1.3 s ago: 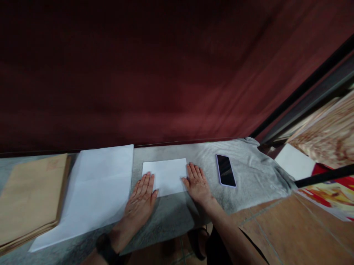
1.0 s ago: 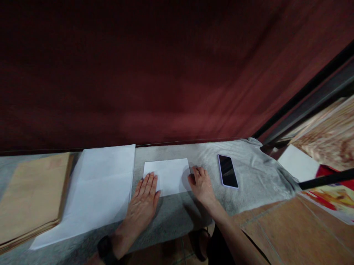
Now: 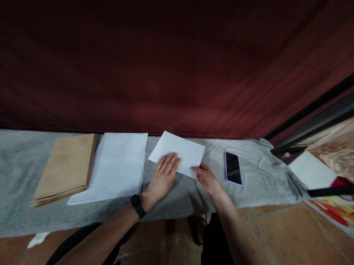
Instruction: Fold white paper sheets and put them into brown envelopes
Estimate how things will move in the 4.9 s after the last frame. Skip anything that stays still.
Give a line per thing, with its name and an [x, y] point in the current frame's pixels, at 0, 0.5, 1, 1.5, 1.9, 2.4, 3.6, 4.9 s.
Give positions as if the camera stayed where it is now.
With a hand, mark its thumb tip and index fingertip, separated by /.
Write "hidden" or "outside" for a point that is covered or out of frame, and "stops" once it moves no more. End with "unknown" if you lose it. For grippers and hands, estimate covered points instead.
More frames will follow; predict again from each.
folded white paper sheet: [177, 155] [180, 161] [186, 167] [183, 168] [181, 168] [181, 169] [180, 164] [181, 162]
left hand: [171, 172]/[180, 160] [173, 176]/[181, 168] [172, 180]/[183, 175] [172, 182]/[181, 176] [167, 184]/[180, 176] [163, 185]/[180, 179] [168, 172]/[168, 176] [169, 159]/[168, 152]
right hand: [192, 168]/[192, 163] [193, 167]/[192, 167] [202, 169]/[200, 160] [198, 180]/[195, 171] [203, 181]/[190, 173] [202, 182]/[190, 176] [192, 175]/[188, 174] [192, 163]/[196, 161]

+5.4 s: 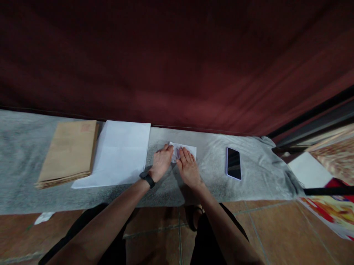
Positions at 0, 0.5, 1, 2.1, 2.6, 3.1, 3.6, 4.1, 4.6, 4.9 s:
left hand: [172, 151]/[173, 149] [185, 161]/[182, 149] [176, 159]/[172, 147] [175, 159]/[174, 148] [170, 158]/[168, 146] [181, 168]/[184, 156] [179, 167]/[174, 152] [179, 167]/[173, 152] [180, 167]/[174, 152] [178, 159]/[179, 148]
right hand: [178, 161]/[180, 151] [181, 163]/[181, 152] [190, 160]/[193, 151] [184, 161]/[186, 151] [194, 161]/[196, 152] [178, 164]/[180, 152] [187, 164]/[191, 153] [195, 161]/[196, 155] [191, 157]/[191, 159] [198, 149]/[194, 152]

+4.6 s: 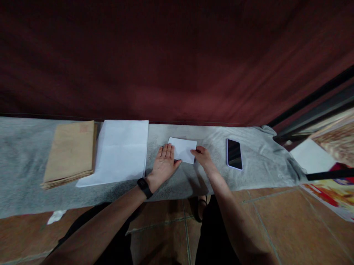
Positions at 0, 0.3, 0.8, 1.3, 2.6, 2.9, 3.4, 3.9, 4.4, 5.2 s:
folded white paper sheet: [182, 149] [184, 145] [174, 144] [178, 152] [181, 152] stops
left hand: [180, 161]/[173, 147] [177, 153]/[178, 142] [178, 149]/[181, 153] [183, 164]/[184, 152] [175, 159]/[171, 147] [173, 161]/[168, 149] [172, 168]/[175, 156] [180, 166]/[183, 154] [179, 158]/[182, 148] [172, 155]/[171, 144]
right hand: [191, 150]/[191, 153] [196, 141]/[193, 145] [186, 151]/[186, 151] [192, 156]/[189, 156] [189, 158]/[191, 148] [193, 158]/[197, 148] [176, 168]/[180, 157] [186, 164]/[189, 154] [182, 154]/[182, 146] [192, 157]/[195, 147]

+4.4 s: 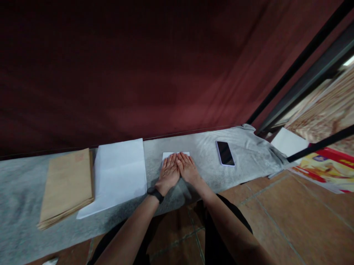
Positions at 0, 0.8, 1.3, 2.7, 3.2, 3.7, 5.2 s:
folded white paper sheet: [176, 160] [178, 162] [177, 160] [182, 150] [183, 156] [178, 162] [178, 164]
left hand: [177, 167]/[178, 157] [170, 166]/[168, 156] [176, 172]/[177, 160] [169, 156]/[159, 143] [173, 167]/[174, 159] [162, 162]/[165, 152] [172, 173]/[167, 161]
right hand: [179, 163]/[178, 156] [189, 163]/[190, 154] [181, 168]/[180, 158] [188, 158]/[182, 158] [189, 157]/[189, 156] [191, 166]/[190, 163] [186, 168]/[187, 157]

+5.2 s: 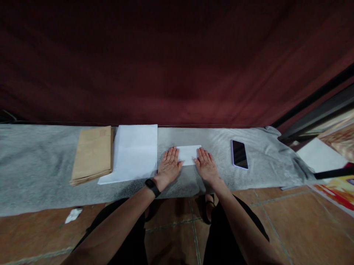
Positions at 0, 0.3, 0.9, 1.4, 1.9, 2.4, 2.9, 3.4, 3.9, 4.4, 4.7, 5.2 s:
folded white paper sheet: [189, 155] [190, 155] [190, 154] [188, 154] [190, 154] [190, 155] [190, 155] [189, 155] [190, 156] [187, 144] [187, 150] [187, 155]
left hand: [182, 162]/[178, 150] [181, 163]/[183, 151] [182, 162]/[184, 151] [180, 160]/[178, 149] [187, 166]/[189, 155] [188, 168]/[188, 156] [185, 165]/[187, 154] [180, 161]/[179, 150] [189, 167]/[188, 155] [183, 148]/[186, 150] [183, 153]/[182, 150] [178, 156]/[176, 142]
right hand: [196, 160]/[199, 150] [198, 160]/[200, 150] [187, 163]/[187, 153] [198, 160]/[200, 150] [204, 158]/[204, 154] [203, 161]/[204, 157] [188, 162]/[187, 153] [197, 160]/[201, 151] [202, 158]/[200, 155] [202, 150]/[200, 148] [195, 156]/[193, 157] [197, 159]/[196, 155]

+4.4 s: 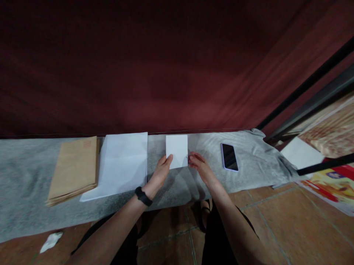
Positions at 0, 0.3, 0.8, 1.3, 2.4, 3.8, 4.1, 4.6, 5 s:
folded white paper sheet: [177, 151] [178, 157] [178, 162] [177, 161] [177, 162] [178, 157] [179, 153] [178, 163] [178, 163]
left hand: [173, 155]/[177, 157] [173, 160]/[172, 157] [169, 164]/[166, 150] [183, 168]/[185, 158] [188, 182]/[189, 169] [171, 159]/[174, 158] [175, 162]/[178, 160] [178, 177]/[185, 174] [181, 176]/[183, 164]
right hand: [192, 157]/[191, 154] [186, 162]/[184, 163] [189, 165]/[187, 162] [188, 166]/[187, 162] [192, 164]/[188, 162] [179, 158]/[181, 150] [194, 149]/[182, 149] [190, 166]/[188, 161] [188, 162]/[187, 156]

